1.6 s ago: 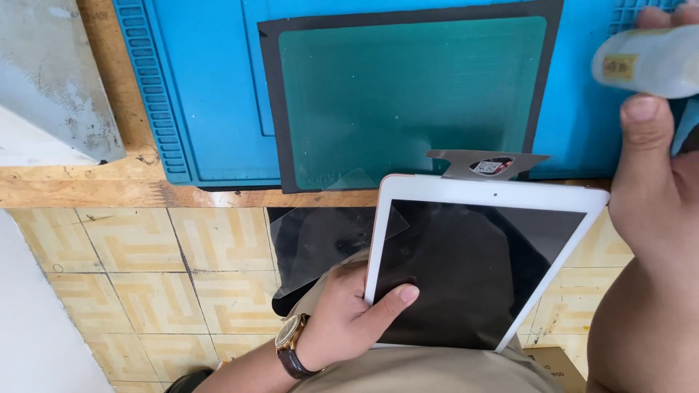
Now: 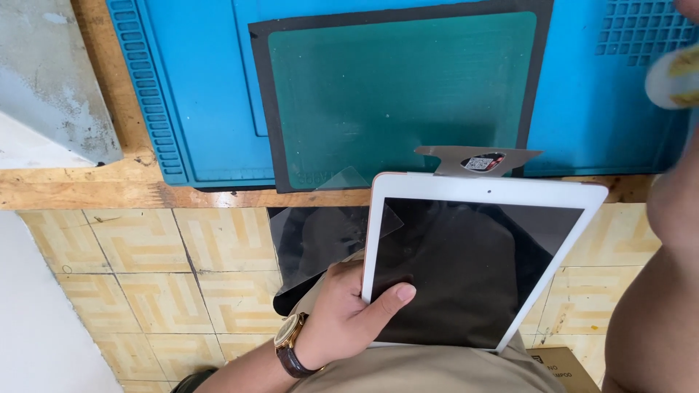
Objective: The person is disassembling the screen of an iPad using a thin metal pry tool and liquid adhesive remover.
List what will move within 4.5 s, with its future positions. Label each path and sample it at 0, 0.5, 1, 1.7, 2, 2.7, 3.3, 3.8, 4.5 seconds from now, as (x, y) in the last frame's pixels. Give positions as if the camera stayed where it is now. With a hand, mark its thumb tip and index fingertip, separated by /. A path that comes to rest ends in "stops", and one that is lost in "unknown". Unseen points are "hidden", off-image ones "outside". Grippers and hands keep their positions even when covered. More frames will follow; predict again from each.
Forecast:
white iPad: (461, 264) (429, 256) (430, 258) stops
thin metal pry tool: (478, 162) (410, 147) (436, 151) (404, 138) (390, 165) (475, 187) (482, 163) (469, 167) (473, 148)
plastic adhesive remover bottle with yellow label: (675, 79) (668, 73) (646, 81) stops
left hand: (408, 285)/(364, 306) (380, 278)/(338, 303) (381, 281)/(344, 305) (379, 282)/(360, 299) (378, 282)/(348, 300) (379, 281)/(336, 303) (379, 281)/(335, 304) (380, 281)/(342, 305) (379, 281)/(336, 305)
right hand: (673, 167)/(670, 156) (621, 118)/(670, 52) (472, 204)/(495, 103) (398, 141)/(393, 115) (405, 176)/(391, 150) (500, 190)/(503, 173) (483, 170)/(498, 157) (482, 171)/(481, 149) (478, 160)/(456, 111)

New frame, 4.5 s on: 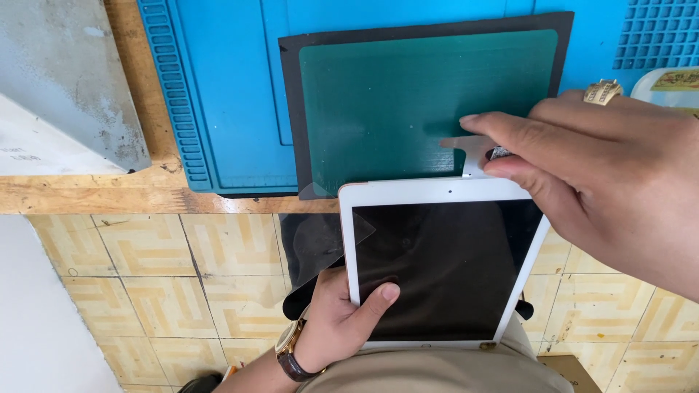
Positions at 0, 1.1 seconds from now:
thin metal pry tool: (489, 154) (501, 168)
plastic adhesive remover bottle with yellow label: (670, 87) (686, 91)
right hand: (494, 165)/(473, 118) (675, 125)/(696, 44)

